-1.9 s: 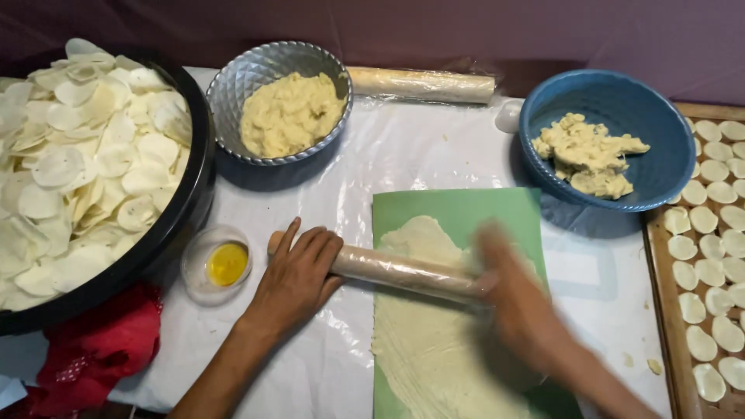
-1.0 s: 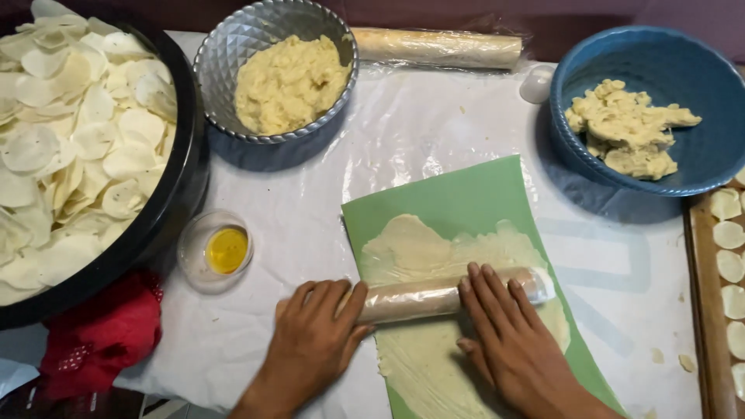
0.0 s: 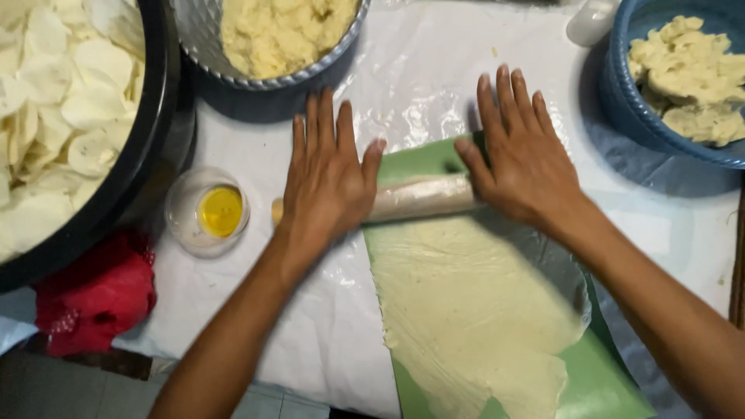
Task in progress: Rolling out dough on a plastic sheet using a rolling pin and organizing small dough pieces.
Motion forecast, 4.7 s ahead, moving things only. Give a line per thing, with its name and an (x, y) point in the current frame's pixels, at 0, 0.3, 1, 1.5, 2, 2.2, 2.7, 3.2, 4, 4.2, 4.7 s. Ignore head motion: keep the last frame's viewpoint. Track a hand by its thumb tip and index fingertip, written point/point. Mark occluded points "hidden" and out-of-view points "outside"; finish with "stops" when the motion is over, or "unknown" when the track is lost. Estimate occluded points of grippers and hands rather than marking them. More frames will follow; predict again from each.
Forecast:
plastic-wrapped wooden rolling pin: (417, 197) (419, 243) (434, 247) (460, 334) (456, 288) (448, 267) (449, 231) (440, 285) (473, 338) (454, 330) (447, 298)
green plastic sheet with flattened dough: (477, 279) (477, 279) (469, 293) (498, 282) (498, 282) (498, 282) (498, 282) (488, 289) (443, 266) stops
left hand: (379, 144)/(343, 106) (393, 243)/(366, 186) (380, 299)/(357, 248) (421, 352)/(419, 309) (432, 291)/(401, 236) (417, 256)/(395, 201) (411, 169)/(371, 117) (395, 292)/(412, 251) (437, 369)/(432, 319) (429, 356)/(426, 313) (444, 311)/(402, 259)
right hand: (461, 142)/(489, 77) (477, 249)/(486, 182) (606, 388)/(605, 359) (655, 293)/(656, 252) (512, 280)/(528, 213) (507, 227)/(514, 169) (505, 132)/(531, 79) (610, 235)/(616, 241) (651, 338)/(655, 305) (612, 340)/(682, 304) (515, 301)/(546, 234)

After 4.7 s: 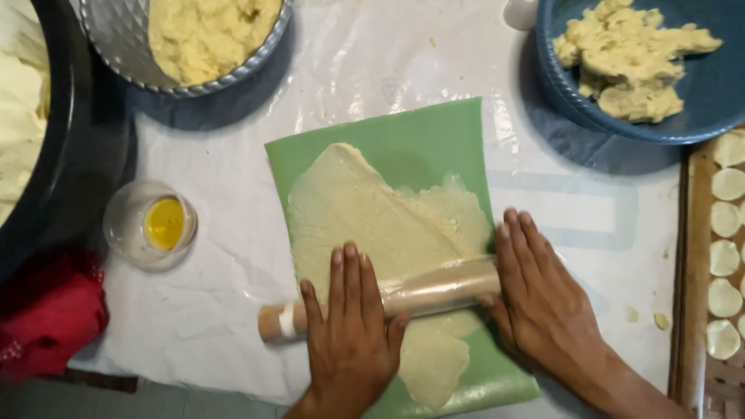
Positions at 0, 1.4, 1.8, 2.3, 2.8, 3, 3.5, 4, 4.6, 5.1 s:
plastic-wrapped wooden rolling pin: (410, 297) (385, 213) (388, 212) (412, 286) (402, 258) (396, 234) (403, 179) (399, 198) (402, 271) (415, 304)
green plastic sheet with flattened dough: (393, 262) (393, 262) (401, 244) (399, 273) stops
left hand: (409, 310)/(364, 260) (331, 139)/(327, 115) (368, 238)/(364, 190) (377, 306)/(377, 268) (395, 281)/(363, 227) (390, 229)/(354, 179) (385, 118)/(345, 69) (389, 163)/(354, 107) (400, 342)/(380, 273) (377, 275)/(335, 211)
right hand: (478, 294)/(503, 227) (445, 119)/(456, 72) (476, 123)/(484, 67) (495, 142)/(486, 118) (468, 293)/(493, 228) (470, 234)/(488, 171) (475, 113)/(490, 71) (473, 165)/(492, 103) (492, 337)/(500, 268) (478, 270)/(497, 200)

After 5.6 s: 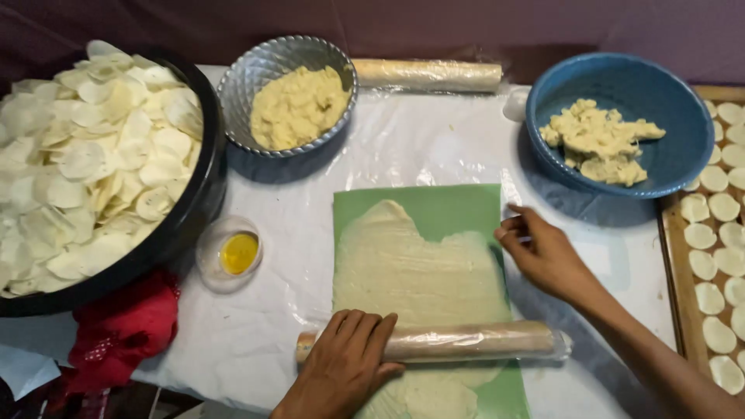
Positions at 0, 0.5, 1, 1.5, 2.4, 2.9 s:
plastic-wrapped wooden rolling pin: (431, 345) (413, 324) (409, 283) (409, 221) (407, 258) (353, 199)
green plastic sheet with flattened dough: (424, 305) (460, 290) (487, 306) (487, 306) (487, 306) (505, 306)
left hand: (404, 367)/(392, 316) (362, 356)/(348, 318) (390, 302)/(378, 269) (394, 193)/(369, 163) (383, 277)/(365, 232) (333, 259)/(307, 232)
right hand: (500, 235)/(507, 211) (524, 194)/(522, 186) (466, 283)/(457, 231) (430, 192)/(439, 152) (596, 294)/(613, 252) (673, 332)/(679, 327)

